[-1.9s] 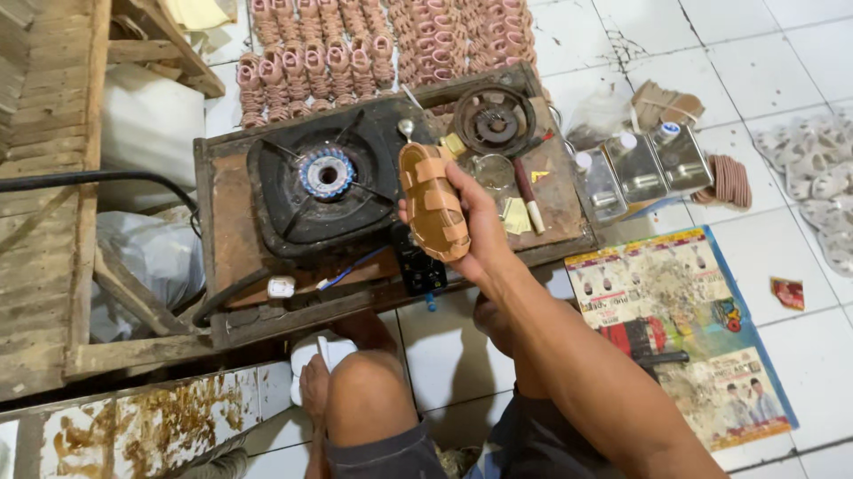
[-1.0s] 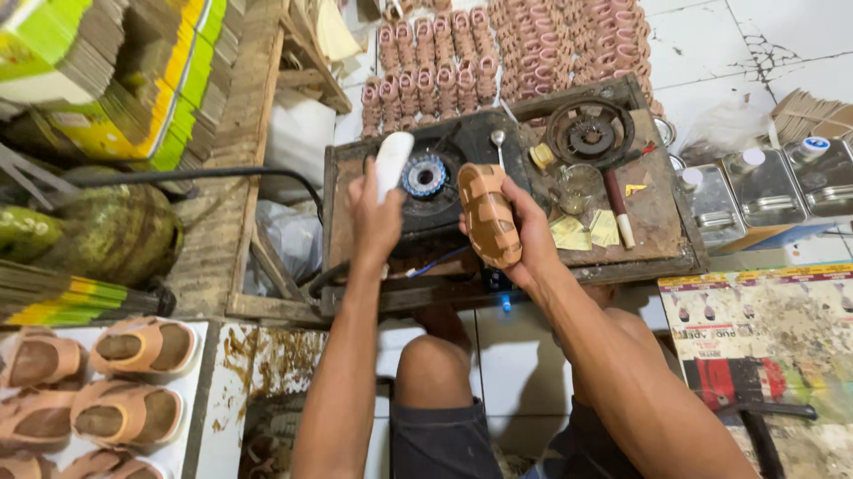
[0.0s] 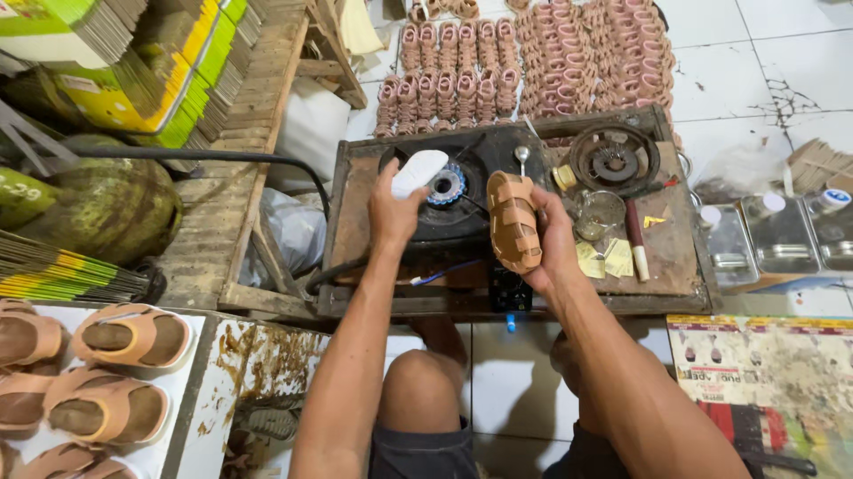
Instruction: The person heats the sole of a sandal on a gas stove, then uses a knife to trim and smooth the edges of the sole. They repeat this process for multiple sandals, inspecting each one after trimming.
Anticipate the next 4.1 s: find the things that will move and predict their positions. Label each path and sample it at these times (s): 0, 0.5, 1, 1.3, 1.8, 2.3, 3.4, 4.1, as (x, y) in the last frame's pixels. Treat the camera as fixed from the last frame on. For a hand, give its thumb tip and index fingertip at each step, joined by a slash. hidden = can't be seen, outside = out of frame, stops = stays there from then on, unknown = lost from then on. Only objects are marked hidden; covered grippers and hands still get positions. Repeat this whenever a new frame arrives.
tan sandal upper on a shoe last: (513, 222) (517, 220) (410, 147) (470, 179) (466, 182) (460, 198) (519, 419) (519, 446)
white sandal sole: (418, 174) (410, 154) (464, 327) (496, 335) (477, 335) (453, 328) (484, 393) (484, 402)
left hand: (428, 182)/(393, 148) (423, 184)/(393, 154) (456, 324)/(472, 300) (497, 332)/(505, 300) (469, 321)/(486, 288) (407, 307)/(445, 273) (459, 394)/(485, 349) (457, 416)/(488, 369)
right hand: (536, 187)/(507, 189) (520, 188)/(509, 197) (396, 144)/(409, 114) (452, 174)/(463, 165) (447, 167)/(472, 171) (446, 178)/(463, 182) (495, 455)/(543, 379) outside/(544, 411)

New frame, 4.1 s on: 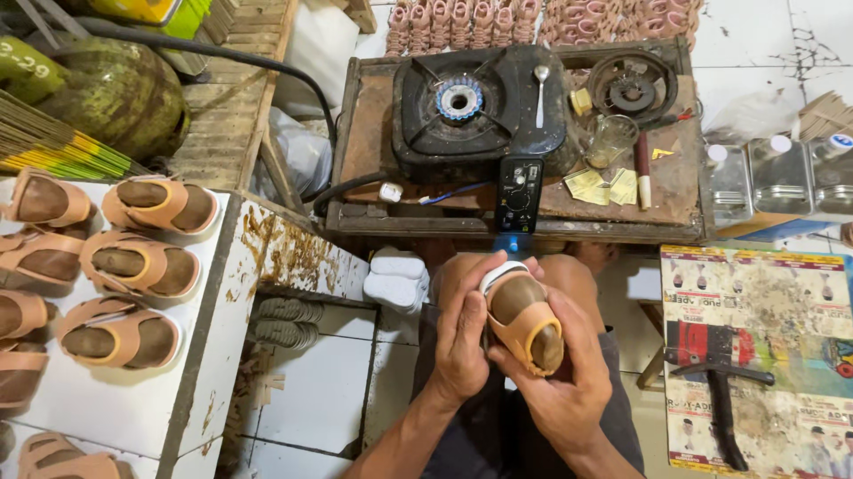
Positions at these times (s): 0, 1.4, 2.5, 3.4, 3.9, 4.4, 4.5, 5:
tan sandal upper on a shoe last: (525, 323) (512, 374) (557, 445) outside outside (507, 463) (496, 392) (488, 248)
white sandal sole: (496, 286) (487, 333) (552, 376) (528, 455) (521, 464) (513, 402) (520, 360) (493, 269)
left hand: (471, 294)/(502, 258) (453, 352)/(489, 314) (509, 419)/(538, 369) (495, 467)/(530, 456) (483, 478)/(519, 472) (477, 431)/(491, 380) (479, 386)/(493, 324) (495, 285)/(491, 227)
right hand: (493, 354)/(551, 295) (476, 405)/(534, 343) (570, 449)/(548, 448) outside/(562, 454) outside/(553, 462) outside/(503, 431) (508, 448)/(499, 380) (510, 280)/(521, 241)

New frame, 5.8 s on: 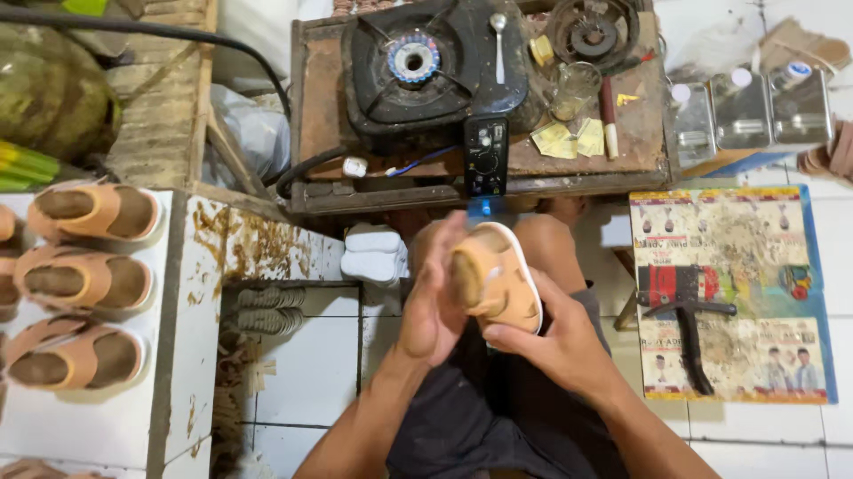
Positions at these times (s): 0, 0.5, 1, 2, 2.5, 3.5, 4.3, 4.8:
tan sandal upper on a shoe last: (493, 282) (492, 301) (496, 304) (521, 334) (505, 325) (500, 325) (501, 315) (540, 369)
white sandal sole: (522, 270) (508, 270) (520, 290) (548, 315) (530, 315) (527, 320) (522, 297) (557, 321)
dark T-shaped cobbler's hammer: (686, 317) (686, 317) (686, 317) (686, 317) (697, 320) (627, 332) (638, 376) (676, 343)
left hand: (428, 265)/(458, 218) (478, 282)/(488, 244) (485, 288)/(488, 249) (515, 313)/(514, 264) (485, 300)/(495, 266) (478, 305)/(498, 268) (464, 280)/(475, 256) (509, 322)/(535, 319)
right hand: (497, 337)/(505, 279) (519, 280)/(506, 253) (536, 294)/(519, 266) (615, 287)/(617, 260) (680, 298)/(680, 290) (579, 339)/(551, 330) (593, 364)/(569, 340) (649, 327)/(596, 305)

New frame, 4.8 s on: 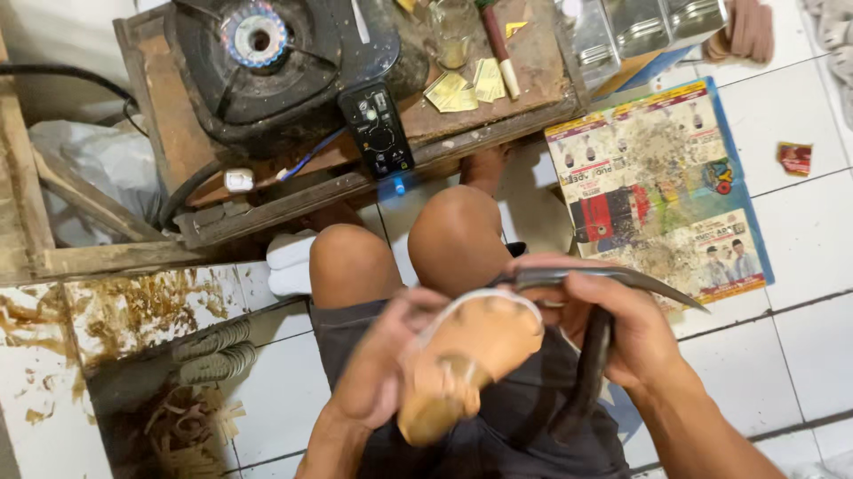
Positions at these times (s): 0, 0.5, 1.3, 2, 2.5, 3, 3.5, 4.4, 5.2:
tan sandal upper on a shoe last: (467, 359) (452, 330) (437, 333) (434, 322) (426, 324) (422, 324) (425, 322) (430, 324) (431, 313)
white sandal sole: (473, 301) (455, 303) (467, 308) (459, 299) (452, 299) (450, 297) (449, 291) (449, 275) (437, 275)
dark T-shaped cobbler's hammer: (602, 286) (502, 229) (498, 219) (519, 293) (534, 308) (534, 335) (511, 302) (502, 268) (513, 257)
left hand: (417, 320)/(453, 302) (479, 353)/(449, 304) (441, 302)/(441, 284) (421, 286)/(429, 267) (409, 282)/(425, 267) (412, 293)/(420, 272) (418, 297)/(419, 276) (437, 299)/(429, 282) (453, 314)/(437, 292)
right hand: (571, 278)/(518, 265) (518, 271)/(487, 281) (494, 258)/(469, 258) (502, 311)/(481, 298) (514, 328)/(487, 321) (502, 351)/(487, 326) (495, 329)/(477, 309) (487, 300)/(472, 281) (501, 299)/(479, 281)

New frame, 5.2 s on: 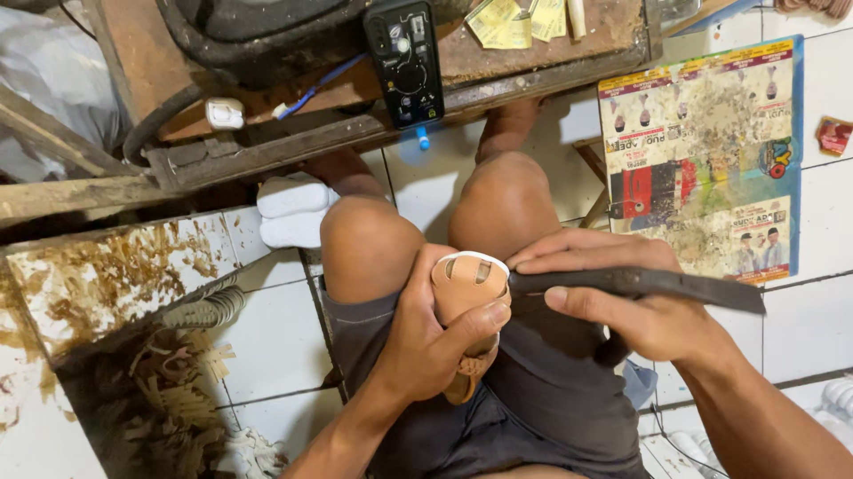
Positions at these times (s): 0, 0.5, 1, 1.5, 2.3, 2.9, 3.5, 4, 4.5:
tan sandal upper on a shoe last: (471, 303) (485, 305) (495, 314) (490, 316) (426, 261) (429, 253) (434, 280) (436, 278) (445, 291)
white sandal sole: (480, 258) (490, 273) (494, 283) (493, 283) (467, 227) (470, 218) (471, 253) (472, 249) (481, 263)
dark T-shaped cobbler's hammer: (629, 283) (642, 246) (645, 251) (570, 179) (611, 316) (610, 328) (620, 325) stops
left hand: (499, 309)/(476, 276) (517, 322)/(485, 281) (529, 331)/(497, 297) (516, 345)/(479, 311) (438, 239)/(365, 212) (430, 229)/(389, 199) (468, 276)/(373, 228) (465, 276)/(382, 221) (482, 299)/(400, 227)
right hand: (559, 297)/(530, 271) (583, 288)/(541, 266) (572, 305)/(532, 293) (541, 270)/(522, 260) (568, 292)/(538, 258) (575, 312)/(536, 276) (554, 331)/(529, 306) (563, 323)/(528, 296) (567, 324)/(536, 306)

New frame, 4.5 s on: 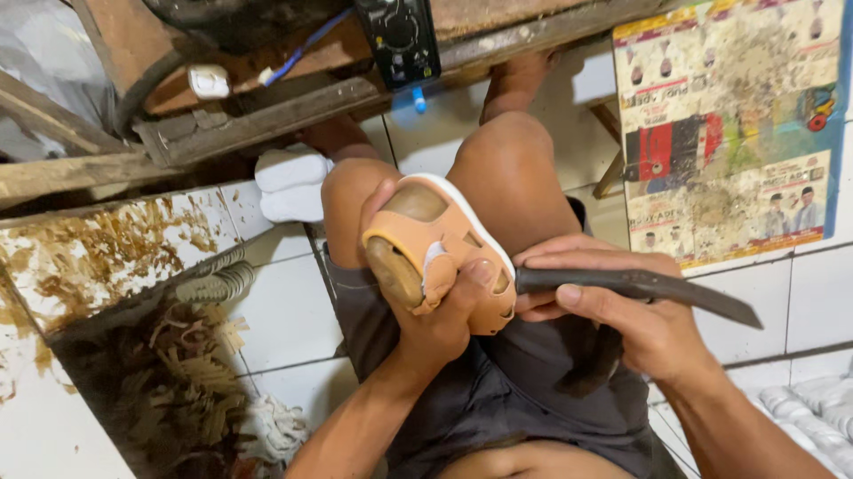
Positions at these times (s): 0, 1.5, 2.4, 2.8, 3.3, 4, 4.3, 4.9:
tan sandal upper on a shoe last: (439, 258) (456, 289) (462, 290) (468, 292) (539, 278) (540, 323) (523, 339) (518, 333)
white sandal sole: (477, 228) (491, 260) (494, 265) (506, 267) (524, 223) (534, 271) (516, 287) (481, 280)
dark T-shaped cobbler's hammer: (632, 286) (623, 262) (630, 239) (664, 210) (668, 183) (716, 242) stops
left hand: (478, 266)/(391, 191) (460, 279)/(468, 214) (475, 300)/(479, 239) (489, 326)/(473, 208) (604, 349)/(543, 197) (596, 392)/(571, 271) (575, 412)/(550, 290) (572, 404)/(502, 208)
right hand: (570, 290)/(538, 272) (543, 281)/(512, 255) (559, 277)/(522, 257) (609, 222)/(569, 208) (647, 182)/(671, 138) (543, 402)/(533, 222) (536, 406)/(526, 244) (531, 413)/(516, 252)

